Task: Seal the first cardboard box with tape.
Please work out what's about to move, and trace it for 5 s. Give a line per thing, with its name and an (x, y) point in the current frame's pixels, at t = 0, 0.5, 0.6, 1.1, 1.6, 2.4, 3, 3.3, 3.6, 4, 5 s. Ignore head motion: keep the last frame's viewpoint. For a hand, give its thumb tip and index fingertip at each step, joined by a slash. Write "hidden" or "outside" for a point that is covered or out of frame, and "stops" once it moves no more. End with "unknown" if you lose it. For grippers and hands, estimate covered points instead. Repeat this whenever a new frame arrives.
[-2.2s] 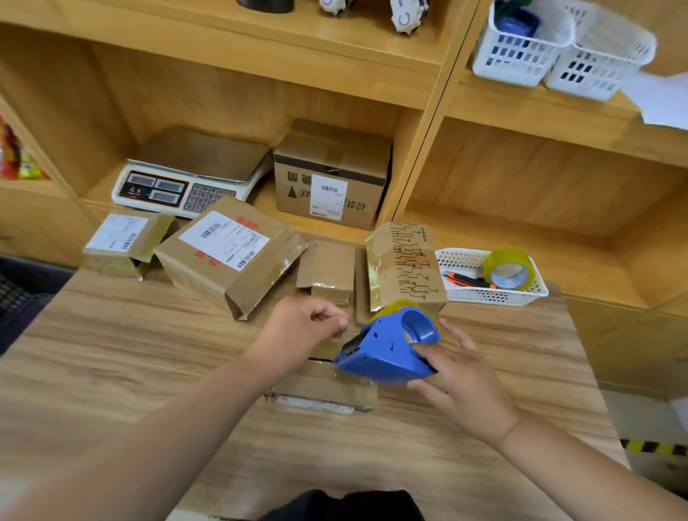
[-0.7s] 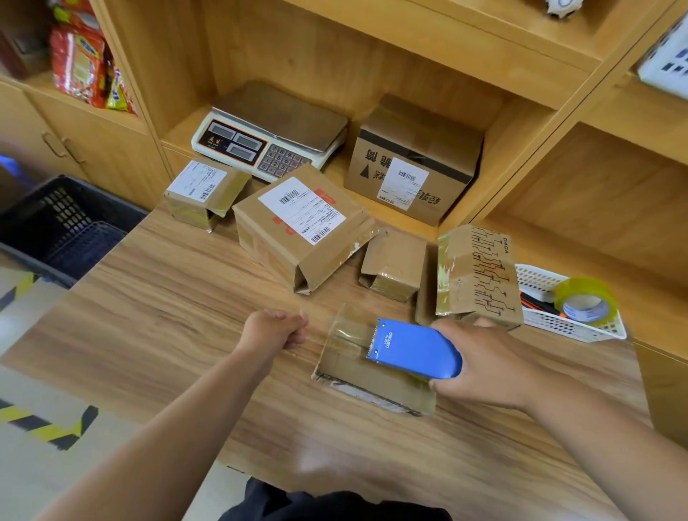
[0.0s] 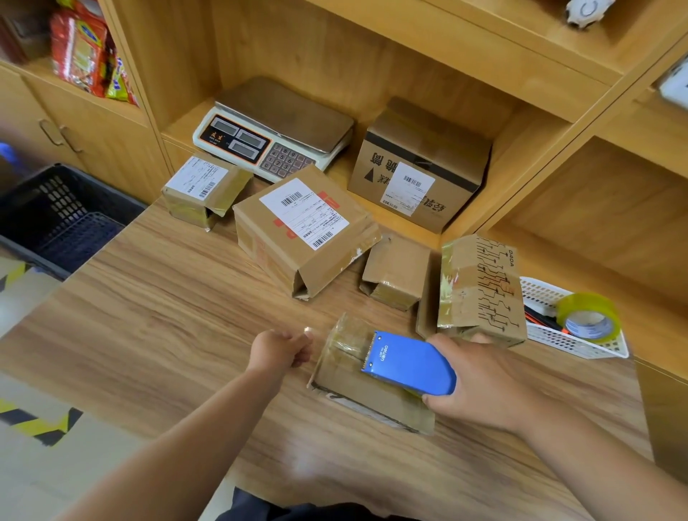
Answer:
blue tape dispenser: (410, 363) (403, 363) (404, 364) (409, 363) (426, 365) (536, 418) (489, 415) (479, 413) (482, 416) (531, 398) (423, 359)
small taped cardboard box: (371, 382) (371, 382) (371, 382) (382, 392) (382, 390) (388, 378) (395, 378) (383, 377) (373, 369) (425, 384) (349, 373)
left hand: (309, 335)/(307, 348) (323, 344)/(322, 355) (325, 342)/(322, 353) (361, 379)/(368, 307) (358, 398)/(371, 312) (361, 403)/(375, 314) (373, 412)/(376, 309) (419, 439)/(445, 347) (440, 440)/(475, 360) (433, 426)/(461, 320) (349, 374)/(368, 313)
right hand: (418, 392)/(421, 350) (412, 392)/(415, 350) (413, 393)/(416, 350) (419, 395)/(423, 354) (437, 401)/(436, 352) (556, 459)/(534, 412) (502, 446)/(493, 405) (492, 444)/(488, 409) (497, 450)/(492, 412) (546, 443)/(538, 392) (434, 401)/(425, 340)

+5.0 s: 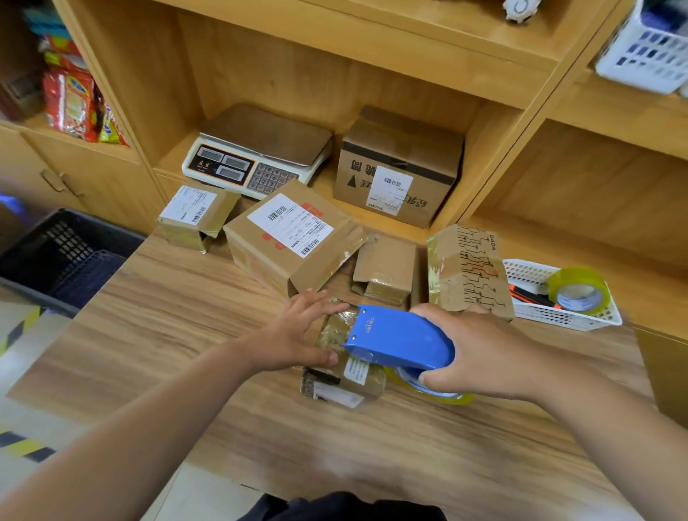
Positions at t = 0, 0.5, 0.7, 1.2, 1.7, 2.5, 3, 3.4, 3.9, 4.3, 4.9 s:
blue tape dispenser: (400, 341) (483, 374) (474, 376) (445, 377) (477, 375) (375, 355) (378, 357) (467, 386) (501, 400) (521, 406) (475, 404)
small taped cardboard box: (342, 365) (354, 358) (352, 359) (360, 361) (376, 364) (362, 387) (356, 389) (362, 376) (368, 377) stops
left hand: (339, 364)/(351, 307) (344, 365)/(359, 311) (344, 366)/(358, 311) (362, 374)/(375, 297) (403, 399)/(431, 308) (332, 380)/(343, 318) (331, 387)/(340, 323) (333, 384)/(342, 324) stops
right hand: (413, 376)/(401, 323) (506, 416)/(474, 353) (492, 415)/(466, 361) (451, 406)/(443, 365) (488, 412)/(471, 348) (390, 381)/(378, 317) (390, 383)/(365, 320) (482, 412)/(459, 351) (513, 423)/(496, 363) (531, 422)/(517, 364) (487, 415)/(464, 365)

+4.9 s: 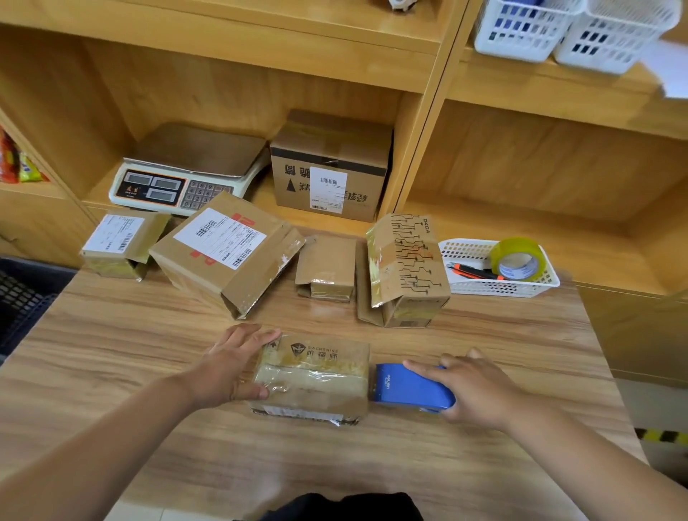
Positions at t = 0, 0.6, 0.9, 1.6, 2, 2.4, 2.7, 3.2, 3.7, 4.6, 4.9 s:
blue tape dispenser: (413, 387) (409, 388) (430, 376) (313, 340) (272, 334) (281, 333) (335, 339) (399, 357) (407, 360) (363, 360) (371, 363)
small taped cardboard box: (313, 378) (304, 372) (321, 375) (270, 367) (262, 372) (256, 372) (259, 362) stops
left hand: (273, 394)/(282, 330) (361, 421)/(382, 335) (359, 413)/(374, 319) (253, 382)/(268, 303) (252, 364)/(263, 306) (246, 362)/(261, 312) (242, 359)/(260, 311) (250, 360)/(273, 305) (345, 333)/(340, 339) (337, 337)/(328, 349) (337, 339)/(330, 352)
right hand: (426, 395)/(398, 350) (425, 396)/(400, 346) (443, 388)/(426, 336) (345, 346)/(307, 291) (301, 355)/(276, 290) (318, 349)/(279, 288) (361, 369)/(331, 304) (419, 378)/(389, 322) (421, 379)/(396, 324) (358, 368)/(358, 325) (363, 370)/(363, 323)

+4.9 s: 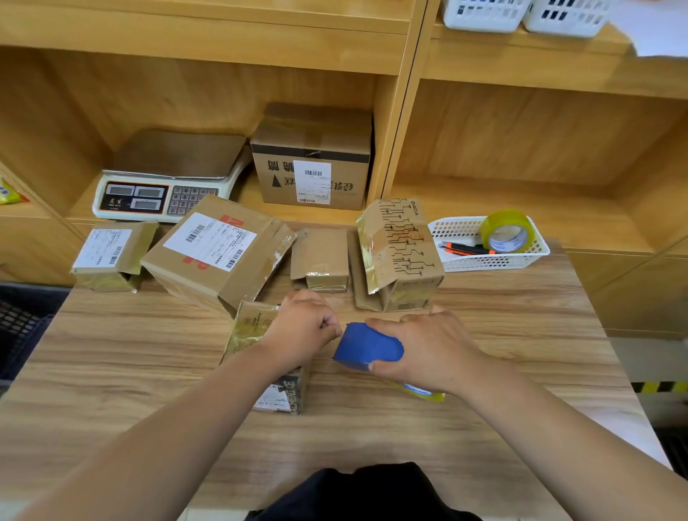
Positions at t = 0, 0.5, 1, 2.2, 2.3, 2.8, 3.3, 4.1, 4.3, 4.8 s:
blue tape dispenser: (371, 348) (455, 343) (466, 357) stops
small taped cardboard box: (265, 357) (265, 357) (265, 357) (270, 365) (270, 365) (269, 363) (268, 363) (276, 374) (281, 371) (290, 360)
left hand: (337, 328)/(331, 342) (318, 323)/(337, 331) (320, 322)/(341, 333) (294, 316)/(293, 282) (290, 320)/(287, 281) (283, 318)/(284, 282) (284, 312)/(284, 284) (287, 329)/(301, 290) (276, 335)/(278, 308) (263, 386)/(282, 365)
right hand: (364, 355)/(361, 310) (458, 382)/(472, 354) (355, 334)/(357, 347) (330, 351)/(335, 357) (325, 352)/(329, 359) (304, 350)/(306, 360) (301, 344)/(319, 319) (302, 331)/(299, 306) (312, 343)/(307, 321) (285, 370)/(333, 323)

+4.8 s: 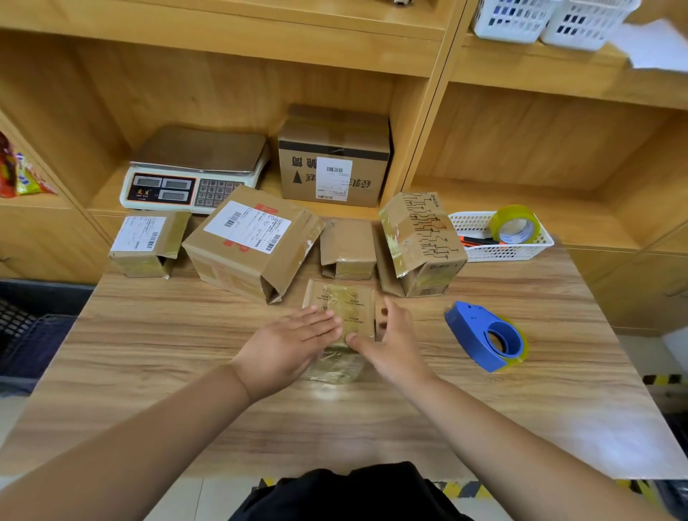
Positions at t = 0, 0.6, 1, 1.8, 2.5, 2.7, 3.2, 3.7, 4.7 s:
left hand: (325, 347)/(338, 330) (346, 332)/(338, 277) (344, 287)/(336, 291) (329, 271)/(320, 289) (327, 273)/(328, 289) (329, 273)/(336, 284) (343, 342)/(340, 279) (329, 281)/(334, 267) (345, 287)/(308, 295)
right hand: (342, 334)/(378, 295) (339, 320)/(359, 290) (347, 284)/(371, 292) (324, 308)/(351, 281) (335, 331)/(353, 282) (335, 351)/(356, 280) (336, 332)/(351, 294) (354, 304)/(362, 284) (345, 294)/(372, 322)

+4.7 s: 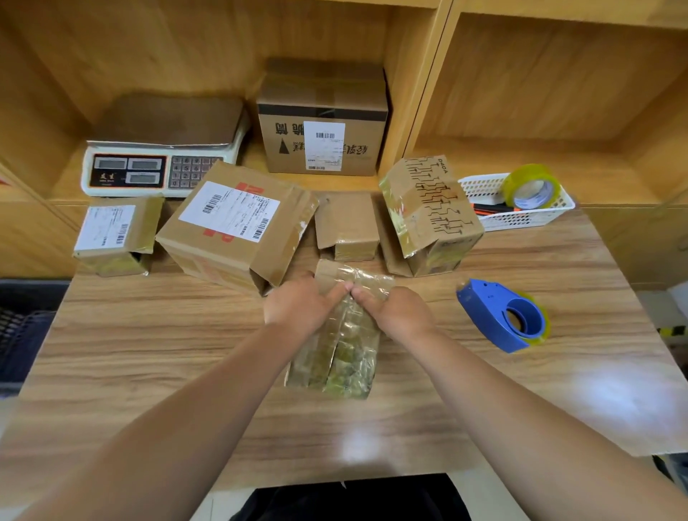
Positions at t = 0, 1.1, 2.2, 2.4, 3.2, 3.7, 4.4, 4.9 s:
small taped cardboard box: (340, 331) (342, 317) (335, 306) (345, 314) (334, 359) stops
left hand: (349, 278)/(307, 288) (344, 319)/(337, 264) (297, 303)/(275, 291) (299, 305)/(284, 286) (334, 322)/(308, 281) (319, 300)/(316, 293) (306, 289)/(315, 304) (297, 290)/(313, 290)
right hand: (349, 286)/(381, 316) (363, 268)/(386, 278) (371, 282)/(389, 276) (384, 299)/(403, 296) (327, 354)/(362, 283) (322, 308)/(328, 289) (335, 285)/(327, 297) (372, 298)/(360, 296)

